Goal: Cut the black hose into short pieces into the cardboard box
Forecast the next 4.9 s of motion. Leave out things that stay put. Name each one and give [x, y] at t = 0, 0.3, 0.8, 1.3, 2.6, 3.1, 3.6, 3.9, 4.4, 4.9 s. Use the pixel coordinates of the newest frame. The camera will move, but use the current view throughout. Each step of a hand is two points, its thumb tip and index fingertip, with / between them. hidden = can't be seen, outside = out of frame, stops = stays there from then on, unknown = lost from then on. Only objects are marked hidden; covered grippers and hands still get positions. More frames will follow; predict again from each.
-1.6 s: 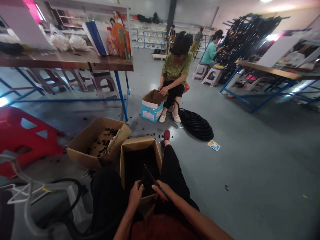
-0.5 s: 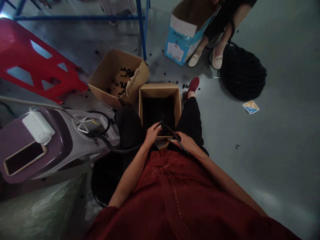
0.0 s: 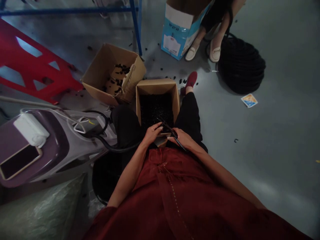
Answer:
left hand: [162, 127]/[162, 123] [162, 128]/[163, 124] [162, 128]/[163, 124] [161, 128]/[162, 124] [163, 130]/[161, 127] [161, 132]/[161, 131] [160, 131]/[160, 127] [158, 131]/[158, 130] stops

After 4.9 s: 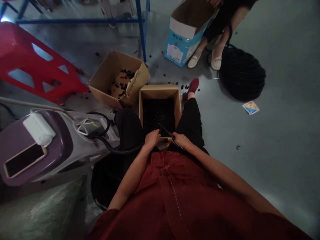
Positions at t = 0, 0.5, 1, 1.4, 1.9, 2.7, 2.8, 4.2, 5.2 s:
right hand: [168, 138]/[172, 139] [170, 139]/[172, 139] [168, 138]/[172, 137] [171, 140]/[172, 138] [171, 139]/[172, 138] [173, 142]/[175, 138] [173, 142]/[175, 138] [172, 143]/[173, 141] [168, 141]/[172, 140]

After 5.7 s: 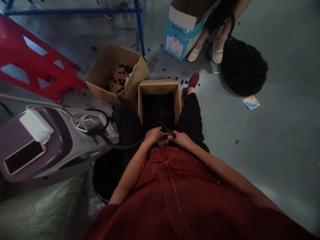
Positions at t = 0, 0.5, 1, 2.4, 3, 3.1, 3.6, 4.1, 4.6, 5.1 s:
large scissors: [172, 134] [172, 121] [178, 119] [174, 133] [172, 131] [172, 131] [173, 128] [173, 133] stops
left hand: [160, 132]/[162, 129] [164, 132]/[163, 124] [163, 133]/[163, 127] [161, 128]/[162, 124] [161, 128]/[162, 125] [161, 128]/[162, 125] [160, 126]/[161, 122] [158, 124]/[158, 121] [161, 127]/[162, 123] [161, 127]/[161, 123]
right hand: [168, 137]/[172, 137] [164, 128]/[168, 125] [170, 123]/[173, 121] [168, 136]/[169, 130] [168, 135]/[170, 135] [169, 135]/[171, 135] [170, 132]/[171, 132] [172, 140]/[173, 138] [168, 137]/[170, 133] [167, 135]/[168, 134]

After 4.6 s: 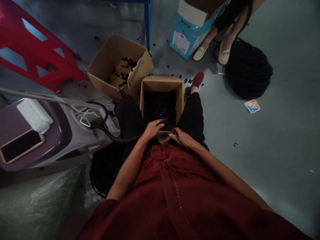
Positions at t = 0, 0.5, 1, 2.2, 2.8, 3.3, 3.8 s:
large scissors: [174, 131] [173, 130] [172, 130] [180, 118] [178, 129] [175, 130] [173, 130]
left hand: [163, 124]/[165, 120] [163, 125]/[164, 120] [163, 125]/[165, 125] [168, 134]/[166, 123] [159, 121]/[161, 119] [161, 123]/[163, 124] [162, 125]/[164, 125]
right hand: [170, 135]/[171, 131] [169, 133]/[170, 132] [169, 134]/[170, 134] [172, 126]/[175, 120] [174, 137]/[175, 132] [171, 138]/[172, 131] [170, 134]/[170, 133]

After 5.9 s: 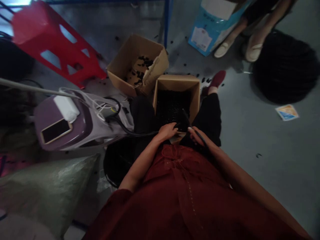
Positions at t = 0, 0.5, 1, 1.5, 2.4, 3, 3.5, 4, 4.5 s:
large scissors: [191, 126] [191, 121] [195, 118] [197, 125] [191, 132] stops
left hand: [177, 129]/[178, 126] [181, 134]/[182, 121] [177, 134]/[176, 133] [179, 124]/[178, 121] [176, 128]/[177, 121] [176, 129]/[176, 123] stops
right hand: [188, 127]/[188, 134] [183, 128]/[186, 125] [184, 127]/[189, 122] [191, 131]/[192, 130] [186, 137]/[187, 133] [187, 137]/[189, 136] stops

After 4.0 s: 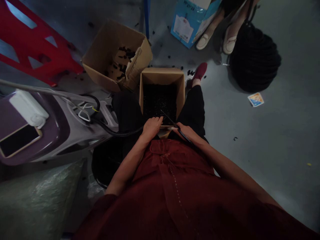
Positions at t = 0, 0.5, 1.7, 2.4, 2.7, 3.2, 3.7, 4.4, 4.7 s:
large scissors: [176, 125] [176, 126] [175, 126] [174, 126] [175, 127] [174, 127] [176, 125] [179, 113] [184, 110]
left hand: [161, 123]/[162, 118] [161, 123]/[161, 120] [165, 120]/[165, 124] [166, 121]/[164, 126] [165, 121]/[164, 126] [165, 124]/[162, 129] [164, 124]/[166, 124] [167, 127]/[168, 117] [164, 127]/[164, 119]
right hand: [172, 129]/[175, 129] [172, 130]/[176, 131] [171, 133]/[173, 130] [172, 132]/[174, 131] [172, 132]/[174, 131] [170, 132]/[174, 131] [172, 130]/[175, 130] [171, 121]/[174, 115] [174, 115]/[178, 112]

